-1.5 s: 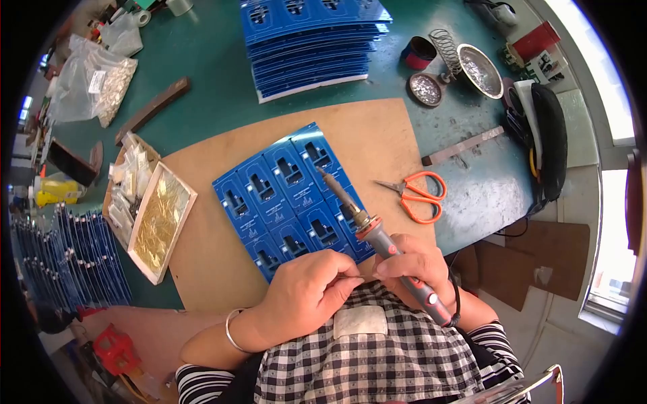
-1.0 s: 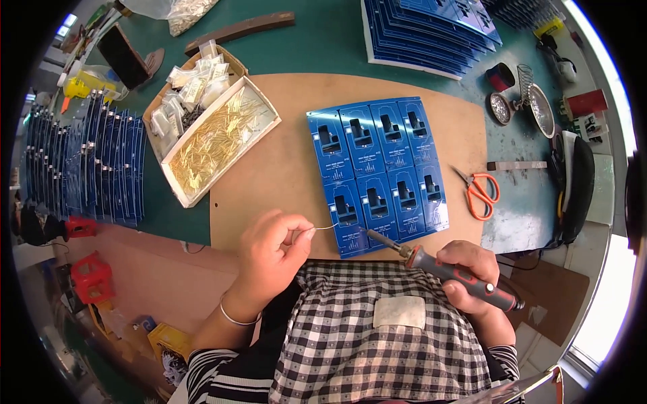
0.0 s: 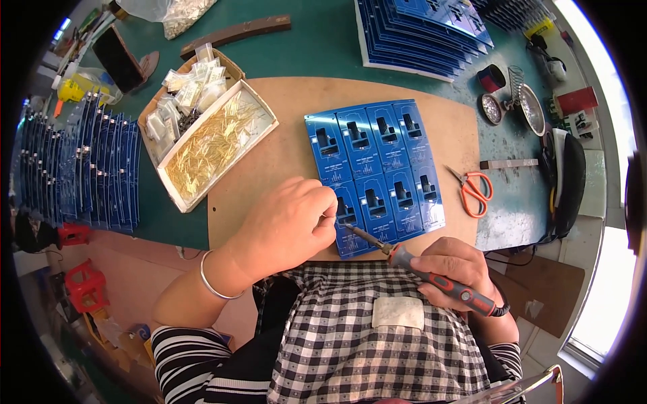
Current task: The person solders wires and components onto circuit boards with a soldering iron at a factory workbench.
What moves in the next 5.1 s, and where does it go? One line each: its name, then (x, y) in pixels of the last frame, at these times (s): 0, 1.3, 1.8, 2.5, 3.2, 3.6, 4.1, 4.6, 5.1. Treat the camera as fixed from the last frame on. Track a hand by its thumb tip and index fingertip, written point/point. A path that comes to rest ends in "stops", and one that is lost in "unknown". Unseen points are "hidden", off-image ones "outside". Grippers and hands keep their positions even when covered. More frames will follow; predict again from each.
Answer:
grey and orange soldering iron: (421, 268) (426, 264) (432, 269) (422, 264) (452, 264) (443, 263) (442, 263) (436, 266) (470, 260)
thin solder wire: (340, 222) (320, 205) (331, 227) (331, 215) (363, 220) (366, 219) (369, 217) (357, 199) (376, 207)
left hand: (325, 219)/(321, 218) (301, 213)/(296, 209) (314, 227)/(308, 224) (315, 220)/(310, 218) (345, 221)/(344, 217) (347, 219)/(348, 216) (350, 217)/(354, 213) (340, 208)/(341, 202) (353, 216)/(356, 209)
right hand: (419, 288)/(414, 262) (420, 284)/(418, 258) (432, 291)/(430, 264) (420, 286)/(415, 260) (439, 279)/(444, 256) (430, 276)/(435, 254) (430, 278)/(434, 256) (424, 282)/(432, 259) (456, 271)/(463, 250)

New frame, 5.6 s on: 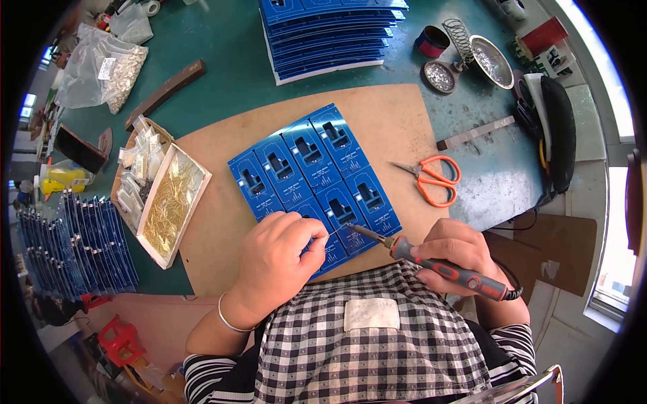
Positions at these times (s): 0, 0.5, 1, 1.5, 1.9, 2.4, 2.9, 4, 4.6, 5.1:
grey and orange soldering iron: (427, 259) (426, 256) (426, 257) (433, 260) (453, 250) (453, 240) (452, 239) (498, 158) (483, 127) (487, 132)
thin solder wire: (336, 230) (342, 227) (342, 225) (338, 218) (347, 214) (368, 209) (369, 209) hidden hidden (226, 211)
left hand: (316, 240)/(317, 237) (323, 233)/(329, 229) (326, 227)/(332, 222) (321, 225)/(325, 220) (330, 224)/(334, 217) (348, 217)/(354, 207) (354, 213)/(359, 206) (233, 208)/(238, 198) (226, 250)/(224, 231) (240, 243)/(230, 215)
right hand: (416, 275)/(415, 252) (419, 271)/(417, 249) (417, 274)/(415, 251) (421, 279)/(420, 254) (440, 268)/(440, 243) (441, 259)/(441, 235) (440, 262)/(440, 236) (508, 166)/(507, 158) (499, 154)/(480, 137) (394, 225)/(410, 172)

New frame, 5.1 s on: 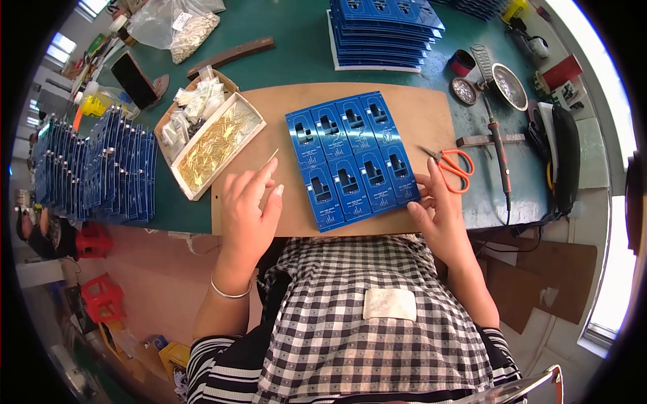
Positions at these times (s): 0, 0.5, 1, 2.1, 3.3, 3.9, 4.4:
blue circuit board panel: (353, 158) (351, 171) (345, 166) (346, 171) (344, 128) (364, 77) (303, 53)
thin solder wire: (272, 157) hidden hidden (305, 193) (298, 157) hidden hidden
left hand: (275, 190)/(275, 160) (300, 138)/(304, 110) (290, 142)/(300, 122) (307, 245)/(304, 206) (300, 216)/(296, 169) (271, 153)/(309, 124) (211, 123)/(286, 101)
right hand: (412, 203)/(431, 158) (394, 120)/(379, 95) (398, 130)/(380, 110) (407, 233)/(395, 181) (408, 200)/(403, 150) (466, 104)/(464, 64) (375, 131)/(389, 101)

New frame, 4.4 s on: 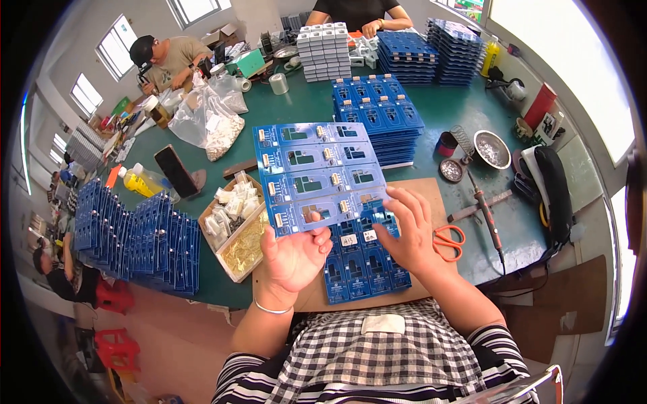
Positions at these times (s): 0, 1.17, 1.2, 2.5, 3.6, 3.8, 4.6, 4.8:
blue circuit board panel: (319, 174) (377, 18) (376, 6) (372, 100) stops
left hand: (259, 227)/(311, 211) (292, 42)/(302, 44) (290, 17)/(301, 21) (341, 105)/(337, 103) (304, 316)/(299, 315) (316, 347)/(322, 345) (215, 255)/(219, 249) (226, 248)/(226, 245)
right hand: (378, 224)/(385, 203) (454, 50)/(454, 52) (454, 32)/(452, 35) (407, 109)/(408, 108) (428, 274)/(428, 267) (432, 288)/(433, 282) (465, 322)/(463, 315) outside

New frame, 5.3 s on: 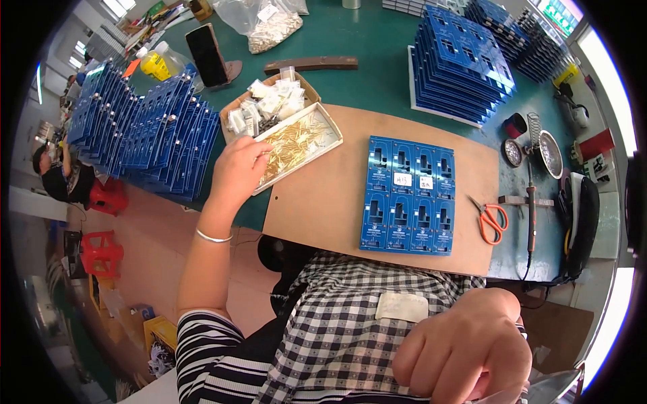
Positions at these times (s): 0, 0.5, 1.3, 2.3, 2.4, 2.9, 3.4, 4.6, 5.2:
left hand: (263, 157)/(268, 149) (290, 124)/(292, 122) (281, 194)/(279, 188) (297, 133)/(298, 127) (296, 131)/(298, 126) (292, 132)/(289, 132) (295, 137)/(298, 129) (386, 197)/(390, 178) (366, 173)/(364, 166)
right hand: outside outside (474, 232)/(468, 222) (473, 235)/(468, 228) (472, 234)/(467, 227) (473, 235)/(467, 229) (473, 234)/(468, 227) (394, 196)/(392, 192) (418, 168)/(415, 167)

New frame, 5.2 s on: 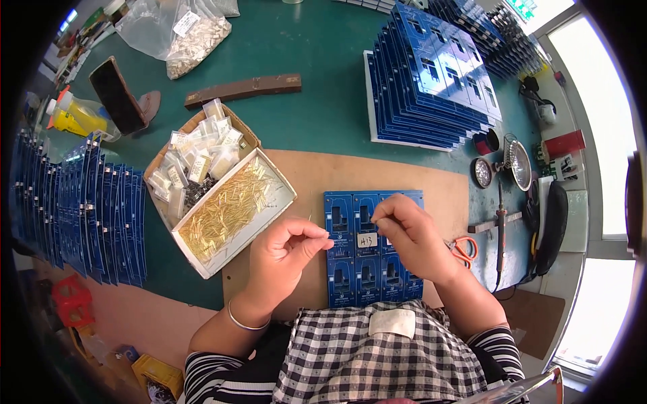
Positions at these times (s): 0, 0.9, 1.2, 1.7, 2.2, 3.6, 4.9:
left hand: (322, 240)/(318, 234) (319, 241)/(314, 237) (320, 244)/(315, 236) (324, 257)/(315, 250) (321, 253)/(312, 246) (333, 285)/(327, 260) (222, 204)/(223, 190)
right hand: (380, 221)/(377, 221) (357, 215)/(349, 198) (355, 214)/(347, 197) (358, 213)/(351, 194) (350, 220)/(348, 209) (429, 211)/(426, 214) (402, 222)/(392, 212)

